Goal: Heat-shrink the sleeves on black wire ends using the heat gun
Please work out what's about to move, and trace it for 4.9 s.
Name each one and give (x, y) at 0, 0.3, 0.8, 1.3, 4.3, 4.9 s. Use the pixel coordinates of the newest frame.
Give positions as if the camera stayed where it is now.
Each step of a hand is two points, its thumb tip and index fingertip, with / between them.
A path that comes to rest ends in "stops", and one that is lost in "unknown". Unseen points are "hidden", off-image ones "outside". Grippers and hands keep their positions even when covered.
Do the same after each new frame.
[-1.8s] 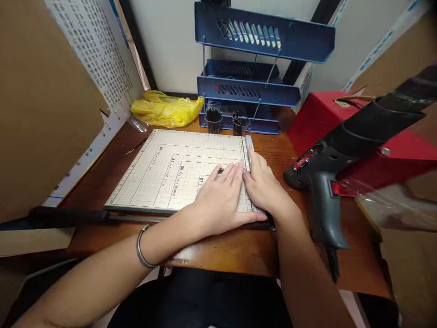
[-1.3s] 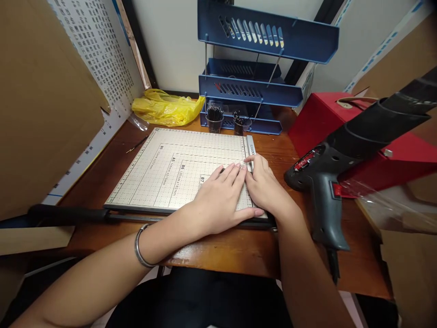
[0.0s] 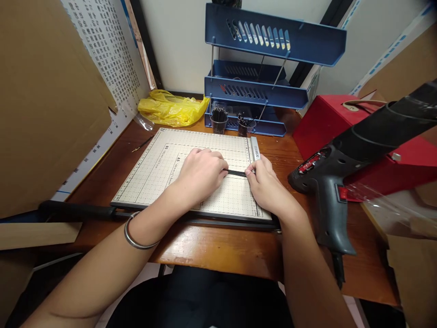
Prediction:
black heat gun: (350, 155) (350, 155) (350, 155) (350, 155) (350, 155) (357, 149)
bundle of black wires: (234, 172) (234, 172) (243, 173) hidden (236, 173) (236, 173)
left hand: (225, 169)/(224, 174) (232, 175)/(228, 173) (254, 199)/(243, 171) unknown
right hand: (248, 170)/(247, 174) (248, 170)/(248, 175) (247, 170)/(247, 173) (257, 163)/(258, 155) unknown

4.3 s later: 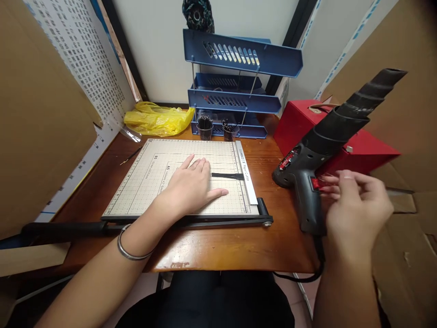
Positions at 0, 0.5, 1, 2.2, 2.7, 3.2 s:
black heat gun: (318, 149) (321, 145) (312, 145) hidden (305, 88) (301, 91)

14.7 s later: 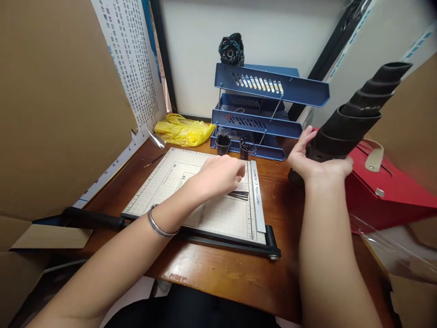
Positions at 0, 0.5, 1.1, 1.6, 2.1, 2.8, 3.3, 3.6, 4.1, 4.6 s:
black heat gun: (331, 144) (321, 151) (325, 154) (317, 156) stops
bundle of black wires: (236, 194) (238, 194) (240, 195) (240, 193) (245, 162) (252, 165) (250, 166) (249, 166) (236, 156) (238, 161)
left hand: (238, 178)/(241, 180) (233, 196)/(233, 193) (232, 191)/(230, 195) (231, 189)/(228, 191) (245, 169)/(241, 171) (251, 173)/(251, 175) (253, 173)/(248, 174) (252, 174)/(243, 176) (243, 159)/(235, 160) (246, 163)/(241, 164)
right hand: (350, 151)/(323, 128) (322, 152)/(310, 137) (329, 160)/(324, 141) (273, 145)/(265, 158) (243, 172)/(241, 170) (247, 169)/(247, 169) (247, 168)/(252, 172) (248, 168)/(252, 173) (250, 162)/(248, 166) (230, 176)/(235, 172)

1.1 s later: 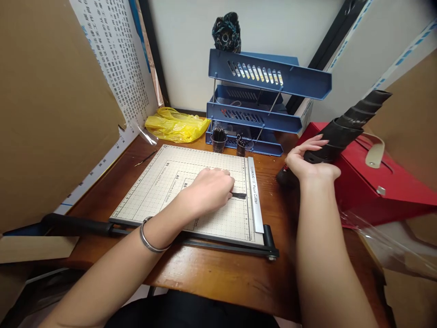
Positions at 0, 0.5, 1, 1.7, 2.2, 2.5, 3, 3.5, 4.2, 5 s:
bundle of black wires: (237, 195) (237, 194) (243, 163) (251, 166) (247, 168) (245, 169) (232, 159) (232, 164) (238, 169) (234, 168)
left hand: (228, 191)/(226, 195) (227, 189)/(224, 191) (241, 169)/(237, 171) (248, 174)/(248, 176) (250, 174)/(245, 175) (249, 174)/(239, 176) (240, 159)/(231, 159) (243, 163)/(238, 163) (247, 166)/(245, 171) (244, 162)/(247, 168)
right hand: (327, 156)/(323, 137) (271, 143)/(263, 156) (239, 173)/(237, 170) (244, 169)/(244, 169) (244, 168)/(249, 172) (245, 168)/(249, 173) (247, 161)/(244, 165) (226, 177)/(231, 171) (226, 181)/(225, 194) (230, 178)/(237, 196)

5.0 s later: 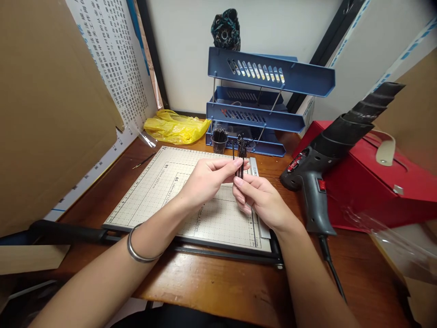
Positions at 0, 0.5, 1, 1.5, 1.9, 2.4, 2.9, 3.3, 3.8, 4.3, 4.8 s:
left hand: (249, 160)/(251, 167) (248, 162)/(250, 168) (245, 158)/(247, 162) (246, 160)/(246, 163) (247, 162)/(246, 165) (256, 164)/(264, 172) (259, 168)/(264, 172) (251, 165)/(246, 174) (251, 164)/(249, 174) (254, 167)/(252, 171) (253, 165)/(249, 170)
right hand: (233, 178)/(241, 198) (226, 180)/(226, 200) (229, 181)/(218, 192) (232, 178)/(220, 191) (232, 178)/(225, 197) (231, 188)/(232, 208) (233, 185)/(225, 199) (236, 180)/(222, 195) (236, 180)/(221, 195) (236, 181)/(219, 197) (240, 175)/(225, 185)

